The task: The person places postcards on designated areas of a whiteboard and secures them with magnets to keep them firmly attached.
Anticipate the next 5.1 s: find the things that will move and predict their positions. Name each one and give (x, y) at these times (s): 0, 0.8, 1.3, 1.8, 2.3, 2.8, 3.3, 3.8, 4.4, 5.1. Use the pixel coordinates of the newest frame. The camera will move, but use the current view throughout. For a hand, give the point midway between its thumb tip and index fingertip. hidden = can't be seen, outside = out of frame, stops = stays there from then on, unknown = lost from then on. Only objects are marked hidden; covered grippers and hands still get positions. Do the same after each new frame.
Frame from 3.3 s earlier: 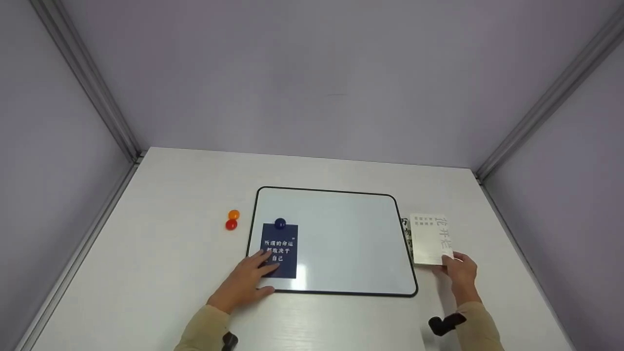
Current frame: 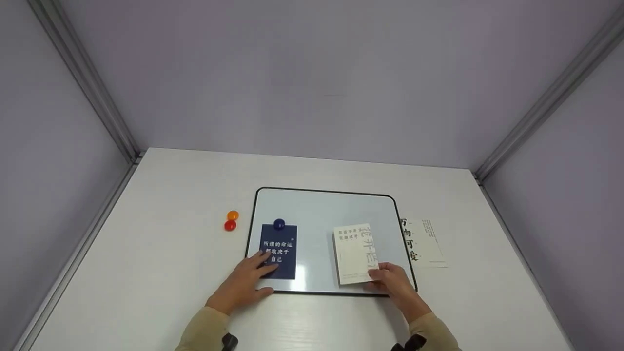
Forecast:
white postcard with outlined Chinese characters: hidden (346, 256) (342, 255) (339, 257) (334, 257) (328, 258) stops

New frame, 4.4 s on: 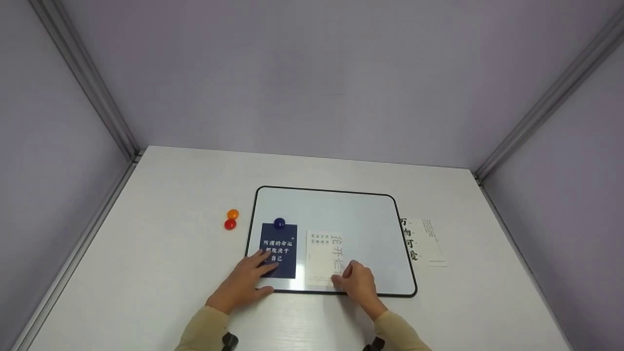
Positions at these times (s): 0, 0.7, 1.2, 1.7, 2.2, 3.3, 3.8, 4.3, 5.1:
left hand: (277, 273) (277, 273) (277, 273) (277, 273) (277, 273) (277, 270) (275, 265) (269, 259) (258, 252)
right hand: (339, 275) (335, 277) (328, 280) (323, 282) (318, 284) stops

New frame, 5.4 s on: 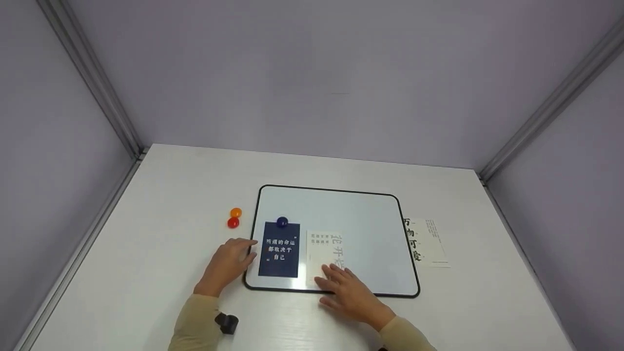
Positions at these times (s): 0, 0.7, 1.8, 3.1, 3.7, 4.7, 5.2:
left hand: (258, 247) (248, 240) (234, 229) (235, 222) (235, 222) (236, 223) (240, 226)

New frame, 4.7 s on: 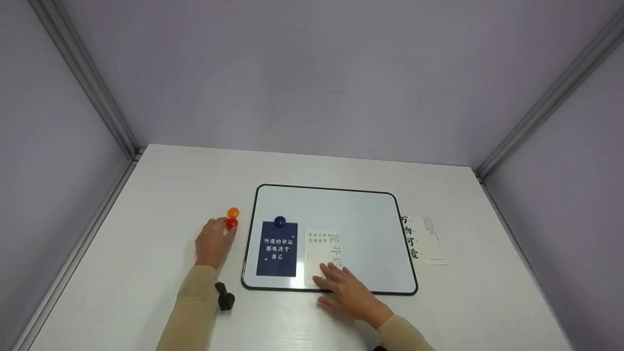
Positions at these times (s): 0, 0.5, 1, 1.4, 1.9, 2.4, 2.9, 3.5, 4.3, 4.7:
red round magnet: (231, 223) (235, 225) (240, 226) (246, 227) (253, 230) (262, 232) (271, 234) (284, 235) (296, 234) (302, 233)
left hand: (234, 223) (237, 225) (241, 226) (248, 227) (256, 231) (264, 232) (272, 233) (285, 235) (296, 233) (303, 232)

